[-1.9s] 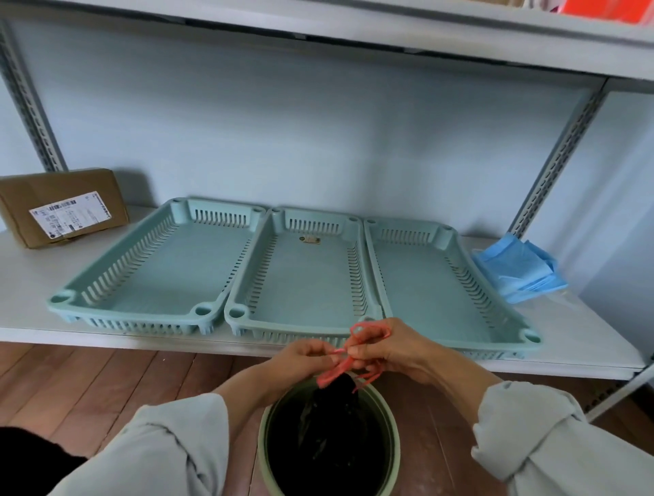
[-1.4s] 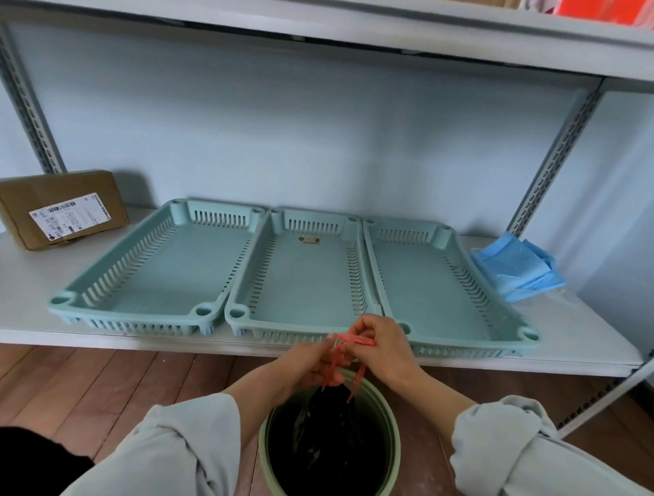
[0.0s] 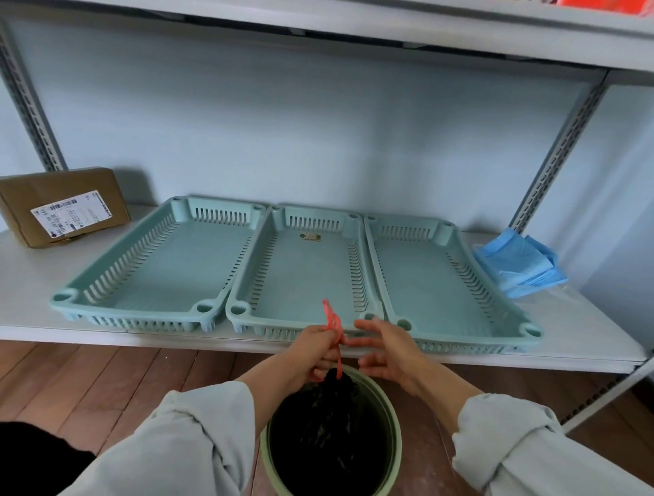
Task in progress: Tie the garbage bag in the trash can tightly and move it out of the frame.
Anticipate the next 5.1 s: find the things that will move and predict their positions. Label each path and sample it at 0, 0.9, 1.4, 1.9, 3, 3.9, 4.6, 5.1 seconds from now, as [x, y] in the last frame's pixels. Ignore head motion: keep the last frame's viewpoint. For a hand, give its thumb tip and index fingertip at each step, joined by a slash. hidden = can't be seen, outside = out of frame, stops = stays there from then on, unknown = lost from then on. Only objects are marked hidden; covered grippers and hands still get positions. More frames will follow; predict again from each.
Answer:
black garbage bag with red drawstring: [332, 419] [331, 436] [331, 434] [333, 443] [331, 448] [321, 447] [325, 437] [312, 417]
green round trash can: [331, 440] [331, 440] [331, 440] [331, 440] [331, 440] [331, 440] [327, 435] [312, 419]
left hand: [341, 324]/[346, 343] [341, 336]/[336, 313] [332, 344]/[333, 326] [344, 396]/[343, 393] [316, 384]/[317, 384] [321, 405]/[329, 411] [282, 401]/[283, 385] [252, 420]/[244, 417]
right hand: [366, 318]/[351, 323] [336, 371]/[328, 392] [342, 377]/[338, 381] [344, 401]/[340, 394] [361, 407]/[371, 409] [323, 436]/[317, 429] [353, 400]/[348, 399] [374, 416]/[380, 412]

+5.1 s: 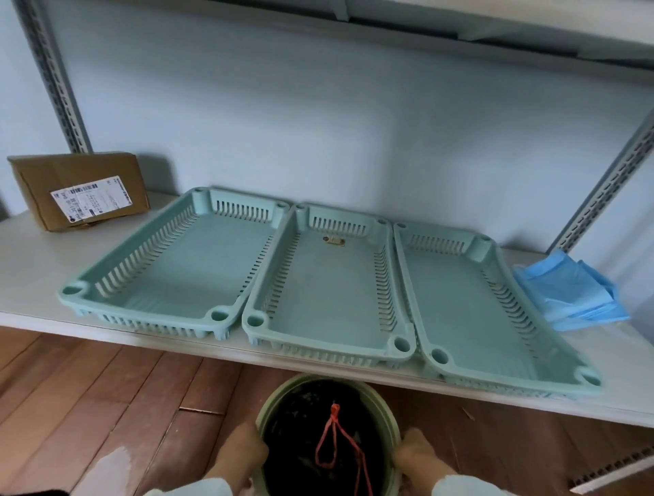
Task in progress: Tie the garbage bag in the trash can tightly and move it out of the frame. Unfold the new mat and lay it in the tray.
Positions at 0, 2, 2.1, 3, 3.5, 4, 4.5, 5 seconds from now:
blue and white disposable mat: [567, 288] [567, 288] [567, 288] [567, 288] [556, 283] [558, 273] [485, 220] [446, 230]
left hand: [261, 439]/[252, 433] [328, 345]/[336, 357] [342, 308]/[354, 320] [475, 264]/[483, 263] [464, 291]/[458, 280] [464, 298]/[461, 287] [472, 247]/[460, 242] [466, 224]/[458, 231]

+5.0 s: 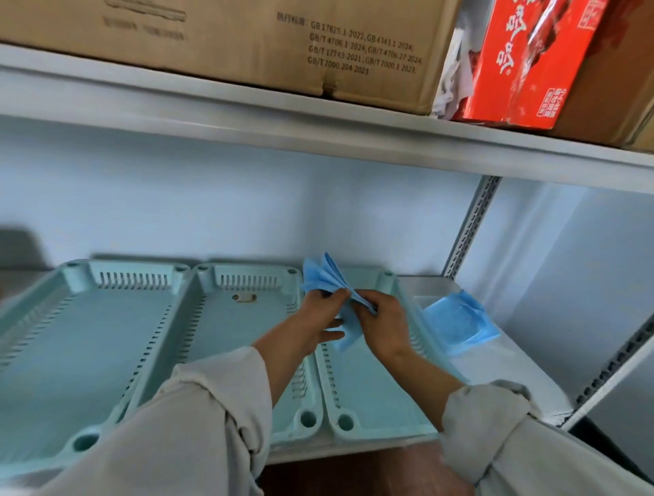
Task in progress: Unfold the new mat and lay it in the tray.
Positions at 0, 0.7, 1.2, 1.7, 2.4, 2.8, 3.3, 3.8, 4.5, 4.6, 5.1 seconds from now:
blue and white disposable mat: [335, 295] [343, 282] [331, 282] [321, 289] [334, 298] [349, 285] [353, 299] [352, 307] [360, 332] [360, 335] [355, 338]
left hand: [350, 290]/[347, 293] [336, 278]/[335, 283] [309, 265]/[319, 283] [300, 266]/[318, 282] [332, 285]/[334, 278] [306, 285]/[314, 277] [297, 281]/[310, 271] [298, 278]/[262, 240] [355, 259]/[343, 268] [349, 260]/[340, 268] [344, 279]/[363, 268]
right hand: [354, 302]/[344, 298] [351, 287]/[340, 282] [346, 297]/[376, 253] [324, 325]/[341, 302] [339, 288]/[330, 292] [385, 291]/[376, 280] [411, 287]/[404, 287] [392, 256]/[389, 268] [368, 257]/[384, 258] [366, 263]/[375, 261] [369, 272]/[359, 279]

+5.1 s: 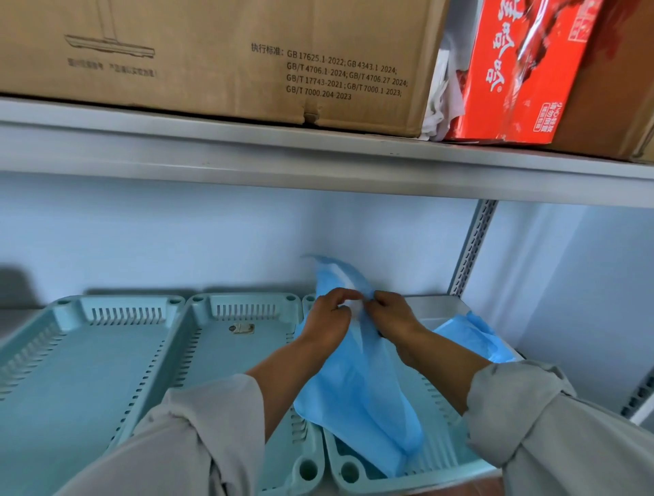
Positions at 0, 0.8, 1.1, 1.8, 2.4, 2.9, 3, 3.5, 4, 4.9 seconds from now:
blue and white disposable mat: [356, 376] [349, 376] [353, 372] [340, 353] [314, 370] [312, 409] [314, 409] [304, 388] [319, 370] [296, 370]
left hand: [341, 311]/[361, 298] [360, 306]/[335, 300] [366, 320]/[359, 321] [291, 311]/[305, 304] [249, 284]/[215, 260] [293, 367]/[290, 348] [295, 371]/[294, 356] [291, 377]/[295, 367] [322, 345]/[307, 346] [266, 296]/[267, 289]
right hand: [368, 301]/[358, 310] [374, 280]/[364, 287] [362, 282]/[353, 291] [379, 311]/[382, 310] [400, 316]/[408, 324] [379, 384]/[399, 381] [365, 356]/[382, 348] [305, 364]/[325, 370] [331, 312]/[332, 323] [342, 307]/[338, 299]

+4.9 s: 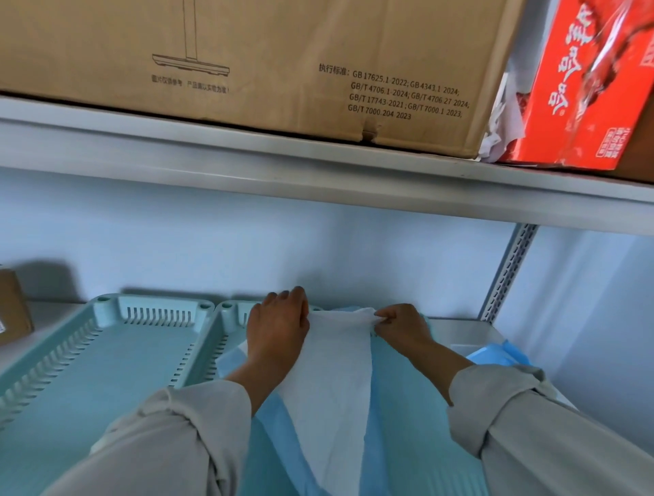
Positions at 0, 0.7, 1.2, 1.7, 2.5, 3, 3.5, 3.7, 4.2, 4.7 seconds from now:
blue and white disposable mat: [327, 389] [333, 403] [356, 327] [335, 387] [332, 411] [326, 402] [334, 382] [334, 381] [339, 389] [319, 400]
left hand: [302, 310]/[303, 303] [287, 324]/[291, 326] [284, 338]/[299, 315] [335, 393]/[324, 386] [331, 440]/[321, 423] [310, 430]/[283, 423] [300, 407]/[287, 392] [307, 407]/[280, 382] [309, 374]/[286, 358] [353, 347]/[368, 354]
right hand: [376, 327]/[371, 318] [411, 349]/[405, 344] [409, 364]/[409, 365] [347, 410]/[340, 407] [389, 492]/[394, 435] [385, 443]/[396, 424] [387, 403]/[393, 404] [381, 394]/[384, 392] [382, 401]/[392, 388] [361, 375]/[354, 366]

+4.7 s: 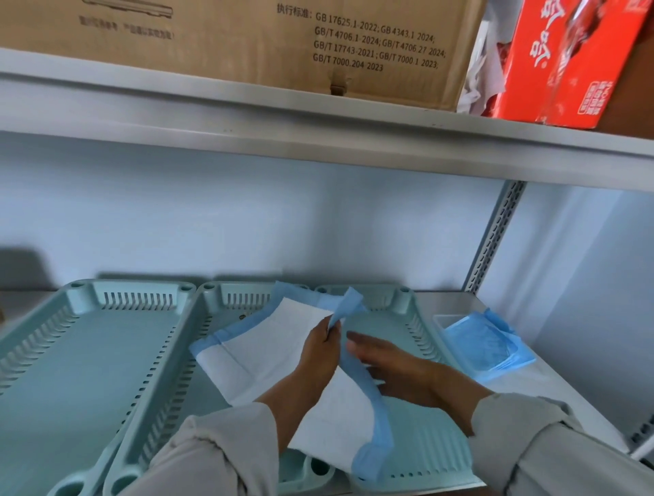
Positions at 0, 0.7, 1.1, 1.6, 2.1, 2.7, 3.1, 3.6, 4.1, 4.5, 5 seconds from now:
blue and white disposable mat: [301, 373] [311, 373] [312, 378] [312, 403] [324, 401] [399, 382] [397, 384] [395, 383] [397, 382] [393, 383] [387, 366]
left hand: [335, 320]/[350, 326] [348, 302]/[357, 303] [370, 344]/[342, 328] [257, 412]/[238, 406] [257, 383]/[253, 356] [348, 378]/[355, 355] [351, 379]/[358, 357] [369, 433]/[352, 370] [373, 454]/[359, 435] [366, 448]/[367, 427] [345, 378]/[340, 353]
right hand: [341, 346]/[336, 339] [382, 293]/[373, 301] [389, 330]/[387, 329] [377, 365]/[388, 355] [375, 349]/[378, 351] [457, 395]/[462, 376] [456, 392]/[452, 365] [460, 390]/[453, 377] [458, 391]/[447, 381] [452, 474]/[451, 444] [384, 393]/[387, 366]

